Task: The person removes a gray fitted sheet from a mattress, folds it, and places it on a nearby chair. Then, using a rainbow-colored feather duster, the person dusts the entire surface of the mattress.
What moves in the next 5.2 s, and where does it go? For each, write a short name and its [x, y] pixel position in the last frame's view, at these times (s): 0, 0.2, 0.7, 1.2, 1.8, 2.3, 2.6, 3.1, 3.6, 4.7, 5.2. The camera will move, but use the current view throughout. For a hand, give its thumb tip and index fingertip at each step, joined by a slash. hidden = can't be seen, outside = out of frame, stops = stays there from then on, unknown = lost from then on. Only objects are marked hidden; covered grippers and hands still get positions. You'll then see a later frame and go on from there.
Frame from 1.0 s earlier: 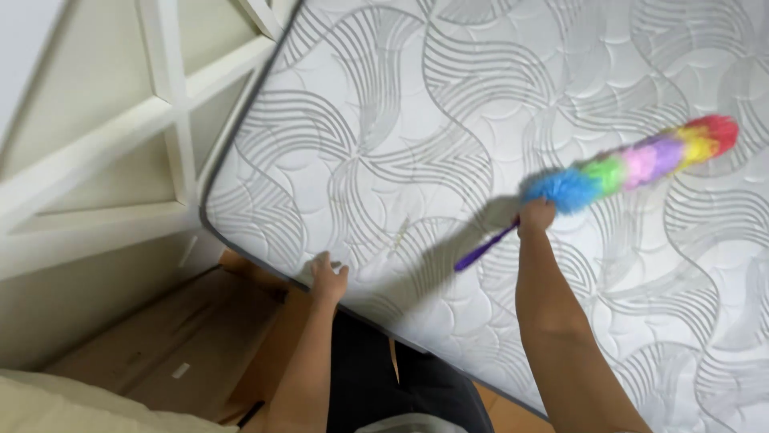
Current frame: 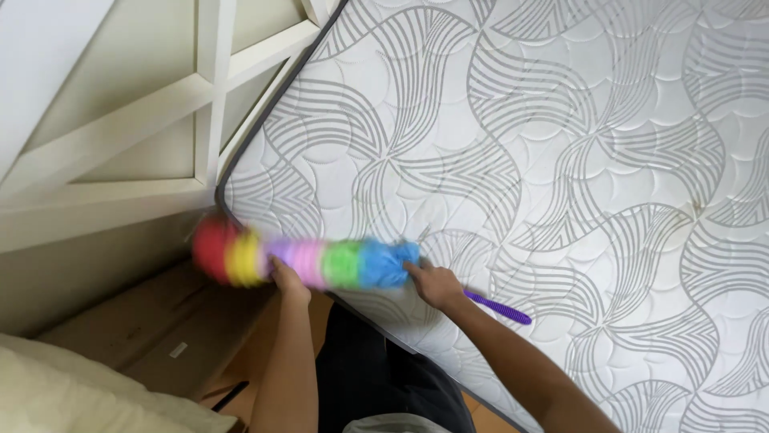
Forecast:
rainbow feather duster: [345, 263] [451, 168] [350, 358] outside outside [305, 391] [286, 341] [376, 367] outside outside outside
left hand: [273, 254]/[277, 257] [301, 270]/[302, 269] [376, 343]/[389, 336] [395, 430]/outside outside outside outside outside/[302, 432] outside outside outside
right hand: [419, 273]/[410, 258] [475, 237]/[476, 226] [423, 410]/[420, 394] outside outside outside/[349, 418] [318, 389]/[311, 371] [375, 397]/[374, 395] outside outside outside

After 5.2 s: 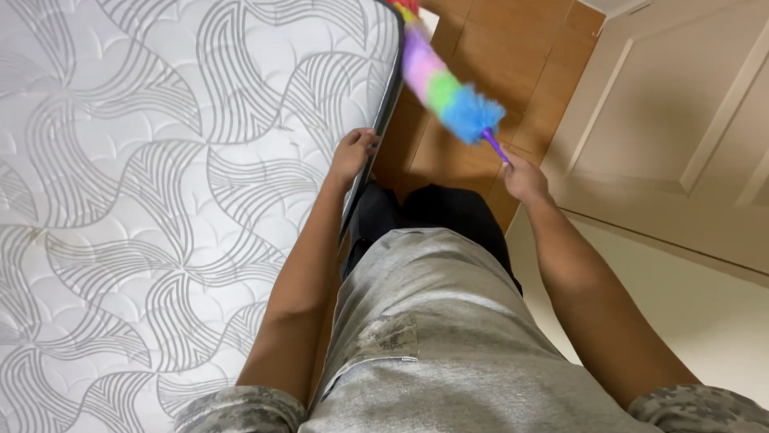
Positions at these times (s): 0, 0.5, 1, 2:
rainbow feather duster: [445, 93] [489, 26] outside outside
left hand: [372, 132]/[377, 133] [474, 59]/[468, 65] outside outside
right hand: [504, 161]/[502, 141] [564, 100]/[556, 80] outside outside

